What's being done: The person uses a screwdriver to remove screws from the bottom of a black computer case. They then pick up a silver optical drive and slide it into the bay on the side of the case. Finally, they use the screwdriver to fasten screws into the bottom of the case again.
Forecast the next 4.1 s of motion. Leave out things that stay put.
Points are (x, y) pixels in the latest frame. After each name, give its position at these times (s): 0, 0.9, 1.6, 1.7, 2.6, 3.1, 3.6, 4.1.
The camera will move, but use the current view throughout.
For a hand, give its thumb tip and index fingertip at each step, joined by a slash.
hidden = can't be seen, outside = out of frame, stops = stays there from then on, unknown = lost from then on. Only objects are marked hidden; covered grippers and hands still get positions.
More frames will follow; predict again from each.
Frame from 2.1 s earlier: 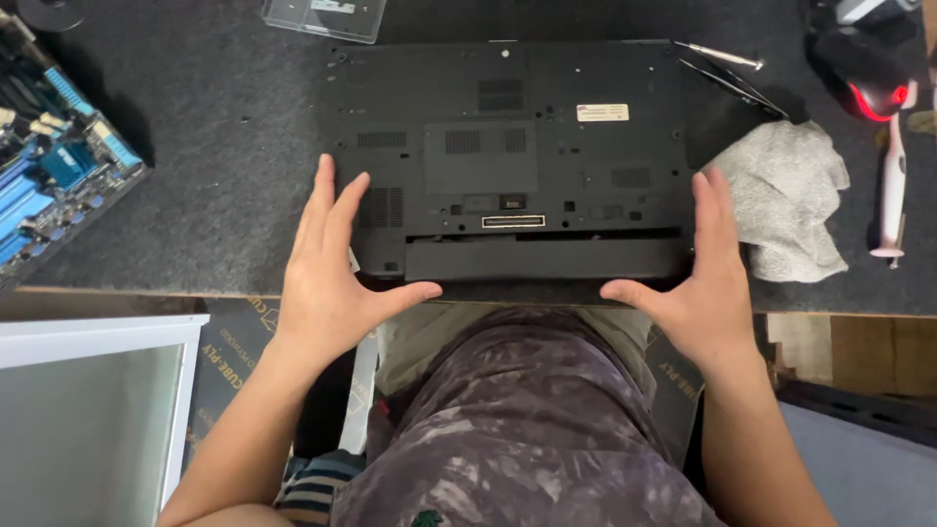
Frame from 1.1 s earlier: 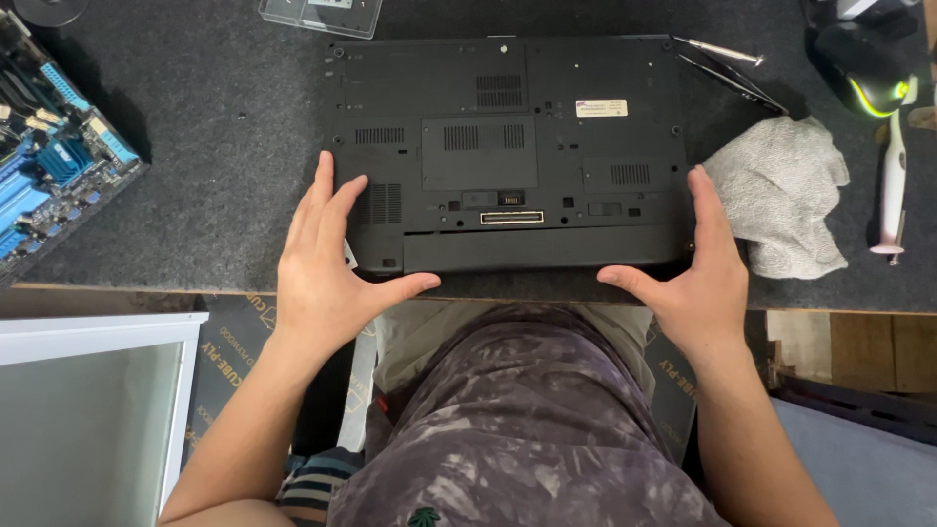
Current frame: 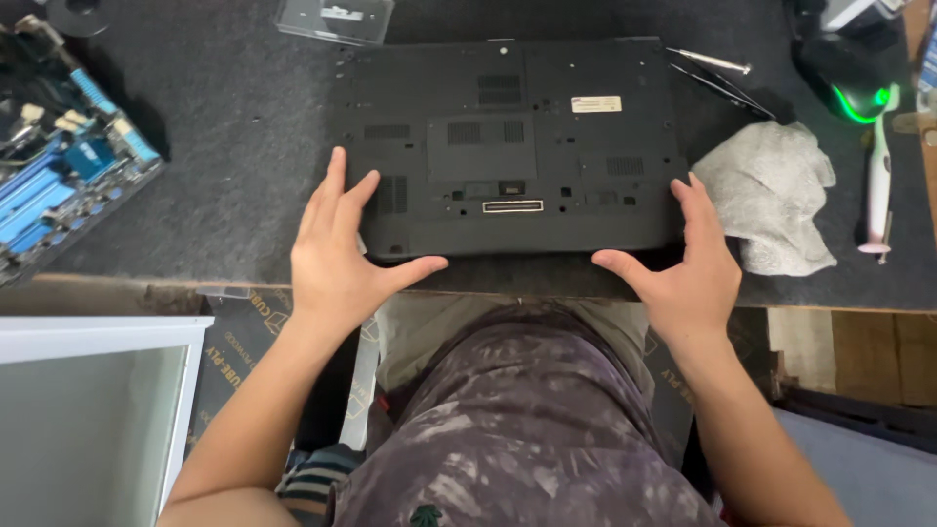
black laptop: (508, 148) (513, 169) stops
long black laptop battery: (542, 234) (545, 258) stops
silver precision screwdriver: (710, 60) (710, 60) (709, 64) (710, 68) (703, 77) (714, 96) (719, 96) (725, 97)
left hand: (440, 265)/(372, 178) (272, 8)/(279, 8) (353, 34)/(349, 29) (350, 37)/(350, 36) outside outside outside outside
right hand: (600, 254)/(678, 186) (745, 56)/(751, 47) (752, 91)/(751, 78) (753, 95)/(751, 84) (719, 133)/(729, 107) (755, 126)/(752, 123) unknown

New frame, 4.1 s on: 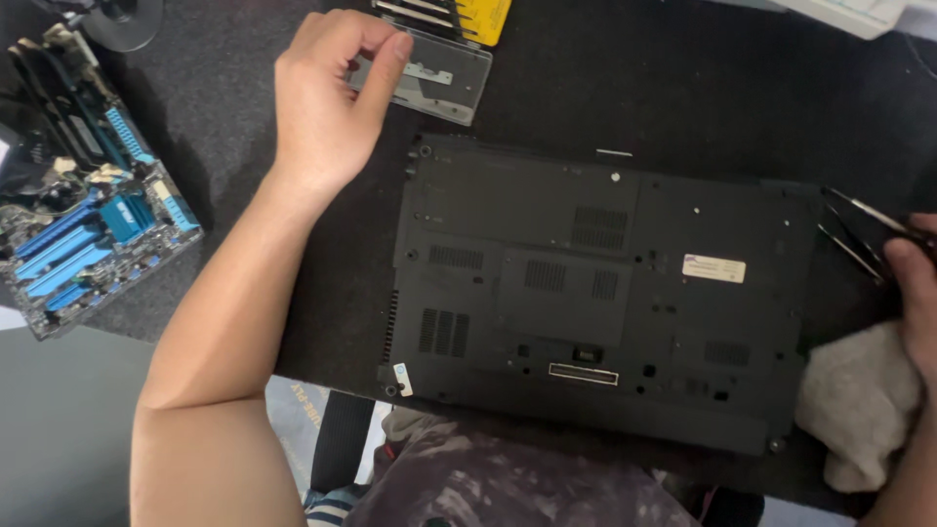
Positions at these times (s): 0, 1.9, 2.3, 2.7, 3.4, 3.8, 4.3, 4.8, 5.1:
silver precision screwdriver: (881, 218) (740, 256) (736, 268) (779, 276) (772, 249) (827, 257) (927, 252) outside outside
left hand: (396, 36)/(397, 56) outside outside outside (447, 81)/(445, 74) (431, 80)/(430, 75) (761, 356)/(742, 353) (770, 346)/(767, 343) (729, 294)/(733, 296)
right hand: (899, 243)/(911, 218) (730, 235)/(759, 270) (714, 251)/(759, 275) (763, 262)/(792, 284) (770, 242)/(787, 239) (810, 246)/(831, 265) outside outside outside

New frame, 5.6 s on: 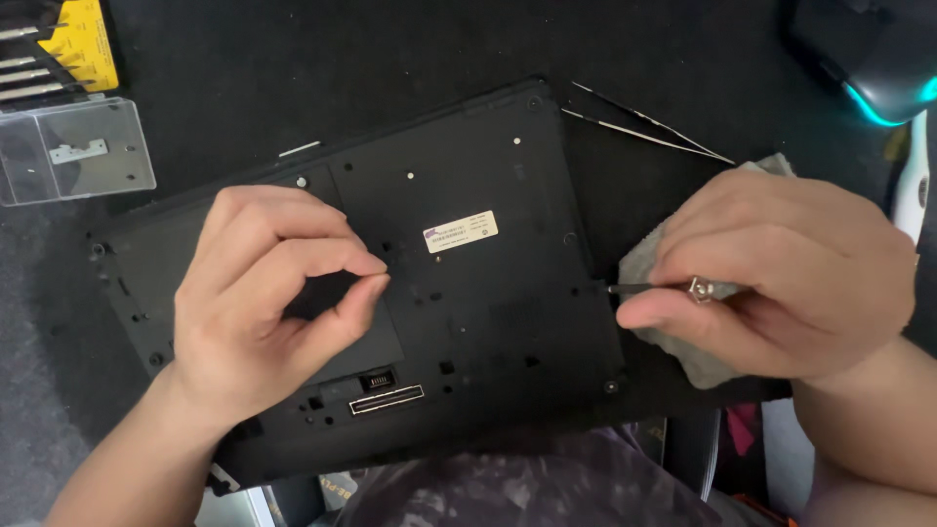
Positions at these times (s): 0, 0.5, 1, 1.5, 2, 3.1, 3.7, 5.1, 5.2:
silver precision screwdriver: (654, 290) (656, 254) (620, 312) (462, 286) (479, 265) (515, 328) (464, 226) (86, 155) (86, 155)
left hand: (381, 263)/(369, 270) (209, 237)/(192, 247) outside outside (17, 198)/(10, 210) outside outside outside (3, 197)/outside
right hand: (627, 312)/(678, 305) (626, 270)/(689, 284) (639, 343)/(629, 302) (452, 293)/(475, 294) (474, 262)/(486, 253) (473, 342)/(516, 326) (462, 182)/(467, 227) (14, 33)/(29, 29) (2, 20)/(20, 21)

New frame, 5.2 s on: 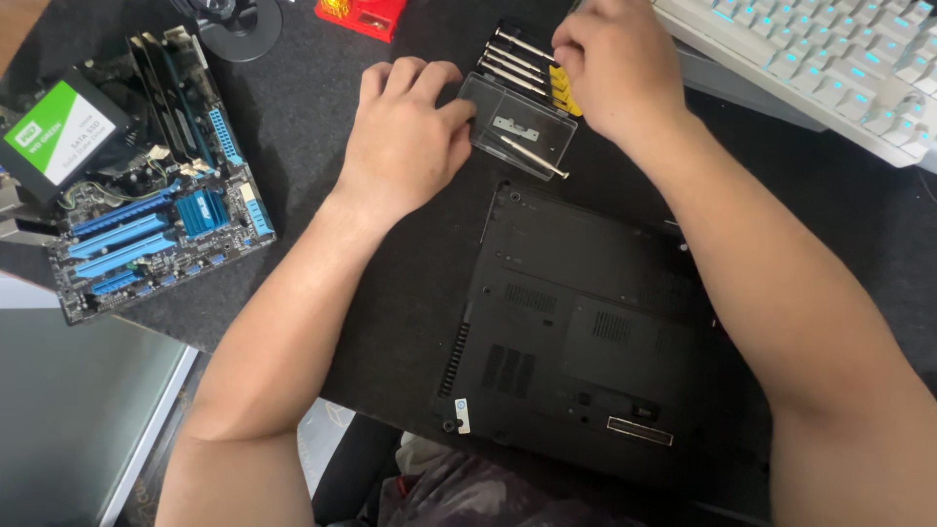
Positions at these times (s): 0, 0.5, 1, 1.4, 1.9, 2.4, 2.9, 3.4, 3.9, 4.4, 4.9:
silver precision screwdriver with dark tip: (527, 47) (524, 43) (530, 35) (570, 80) (871, 390) (851, 464) (819, 443) (817, 446) hidden hidden hidden
left hand: (469, 124)/(466, 110) (484, 99)/(463, 101) (487, 101)/(476, 101) (555, 134)/(549, 127) (772, 398)/(755, 397) (705, 469)/(772, 397) (705, 462)/(771, 400) (705, 462)/(768, 400) (703, 463)/(765, 399) stops
right hand: (564, 47)/(563, 52) (530, 54)/(535, 56) (546, 33)/(539, 56) (573, 85)/(566, 95) (820, 397)/(801, 366) (811, 459)/(836, 461) (796, 442)/(824, 446) (785, 442)/(822, 453) (759, 417)/(842, 483) (764, 431)/(815, 456) (789, 426)/(798, 449)

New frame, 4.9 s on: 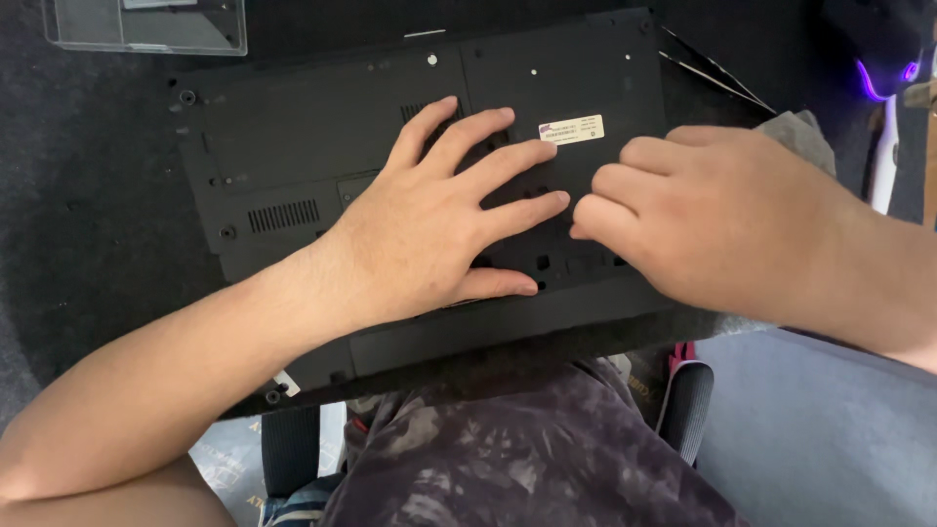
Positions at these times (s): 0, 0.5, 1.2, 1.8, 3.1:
left hand: (533, 295)/(559, 199) (540, 297)/(546, 172) (541, 298)/(550, 172) (544, 298)/(552, 172) (543, 297)/(559, 170)
right hand: (609, 212)/(624, 230) (573, 247)/(634, 228) (584, 230)/(625, 233) (597, 216)/(615, 223) (586, 196)/(587, 195)

